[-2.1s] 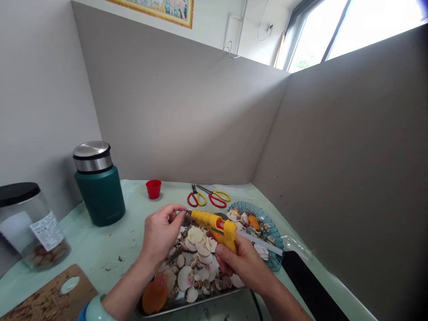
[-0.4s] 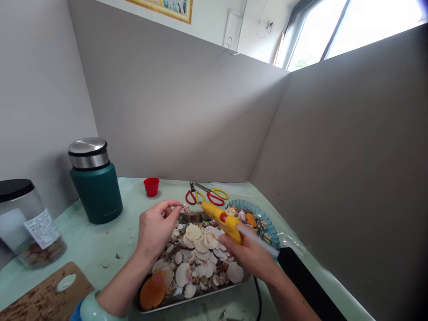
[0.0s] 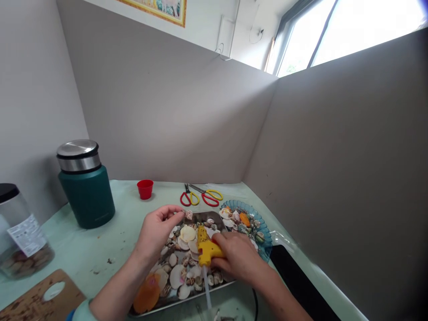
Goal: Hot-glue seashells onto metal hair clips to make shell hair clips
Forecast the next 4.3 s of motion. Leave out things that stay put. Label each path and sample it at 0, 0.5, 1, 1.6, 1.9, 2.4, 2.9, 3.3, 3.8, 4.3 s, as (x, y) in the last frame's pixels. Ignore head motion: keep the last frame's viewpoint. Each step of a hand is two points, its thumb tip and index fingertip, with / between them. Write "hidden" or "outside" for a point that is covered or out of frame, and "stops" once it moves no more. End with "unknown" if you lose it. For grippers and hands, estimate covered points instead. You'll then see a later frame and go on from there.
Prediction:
metal hair clip with speckled seashells: (188, 215) (196, 218) (199, 215) (206, 211) (206, 211) (205, 212) (203, 215) stops
left hand: (187, 211)/(184, 213) (192, 214)/(191, 217) (197, 216)/(194, 219) (189, 223)/(188, 214) (191, 215)/(191, 214) (196, 215)/(195, 212) stops
right hand: (215, 263)/(217, 246) (199, 223)/(198, 218) (202, 218)/(200, 217) (210, 211)/(209, 212) (210, 211)/(209, 213) (212, 212)/(210, 213) (213, 216)/(208, 216) stops

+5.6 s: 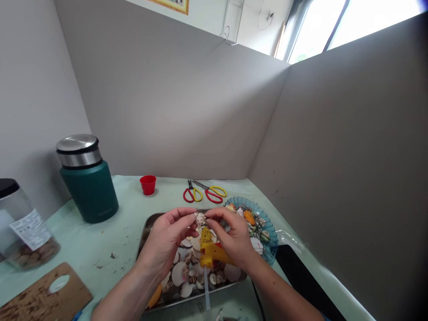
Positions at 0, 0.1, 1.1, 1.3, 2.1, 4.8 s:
left hand: (196, 213)/(196, 212) (197, 213)/(197, 212) (200, 217)/(199, 217) (201, 217)/(198, 218) (204, 223)/(197, 220) unknown
right hand: (210, 221)/(206, 219) (210, 221)/(206, 219) (204, 222)/(205, 223) (202, 222)/(202, 224) (285, 251)/(286, 245) (211, 207)/(208, 210)

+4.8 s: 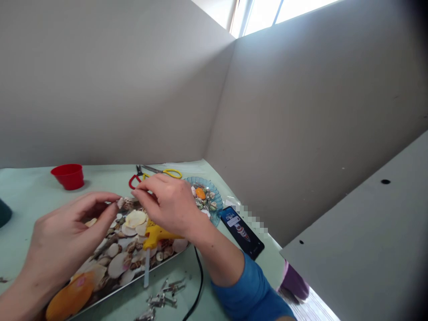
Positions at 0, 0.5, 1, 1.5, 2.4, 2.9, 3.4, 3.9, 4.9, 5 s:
right hand: (137, 191)/(138, 194) (141, 189)/(140, 193) (133, 208)/(126, 205) (134, 203)/(133, 205) (141, 197)/(140, 201) (142, 197)/(141, 201) (139, 199)/(138, 203) (126, 205)/(124, 210) (129, 204)/(128, 206) (130, 203)/(128, 207)

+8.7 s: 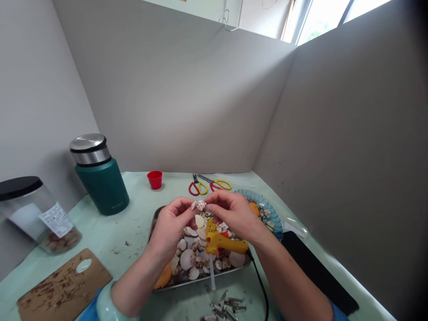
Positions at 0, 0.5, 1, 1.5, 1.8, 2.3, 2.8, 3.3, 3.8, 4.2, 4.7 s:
metal hair clip with speckled seashells: (200, 205) (202, 203) (203, 202) (204, 204) (204, 204) (202, 201) (197, 202) (195, 206) (201, 213) (194, 206) (187, 209)
left hand: (201, 205)/(199, 208) (201, 205)/(200, 207) (200, 207)/(202, 207) (195, 201)/(203, 201) (200, 204)/(201, 200) (200, 205)/(202, 201) (196, 202)/(195, 203) (197, 205)/(193, 204) (202, 211)/(198, 210) (194, 205)/(190, 206) (186, 210)/(188, 209)
right hand: (207, 206)/(204, 207) (208, 206)/(206, 208) (210, 205)/(209, 210) (213, 201)/(208, 203) (214, 199)/(205, 200) (209, 202)/(205, 205) (205, 205)/(203, 209) (230, 188)/(229, 194) (233, 191)/(230, 196) (216, 204)/(214, 209) (218, 202)/(217, 209)

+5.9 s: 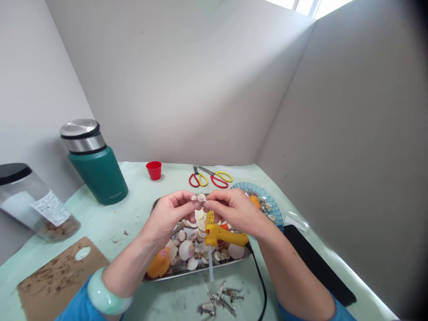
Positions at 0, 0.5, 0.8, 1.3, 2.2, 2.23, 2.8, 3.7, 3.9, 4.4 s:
right hand: (208, 204)/(205, 212) (207, 205)/(207, 218) (206, 205)/(207, 217) (207, 205)/(200, 209) (211, 202)/(206, 205) (211, 201)/(206, 204) (211, 203)/(206, 207) (251, 196)/(249, 200) (250, 201)/(247, 203) (257, 189)/(255, 191)

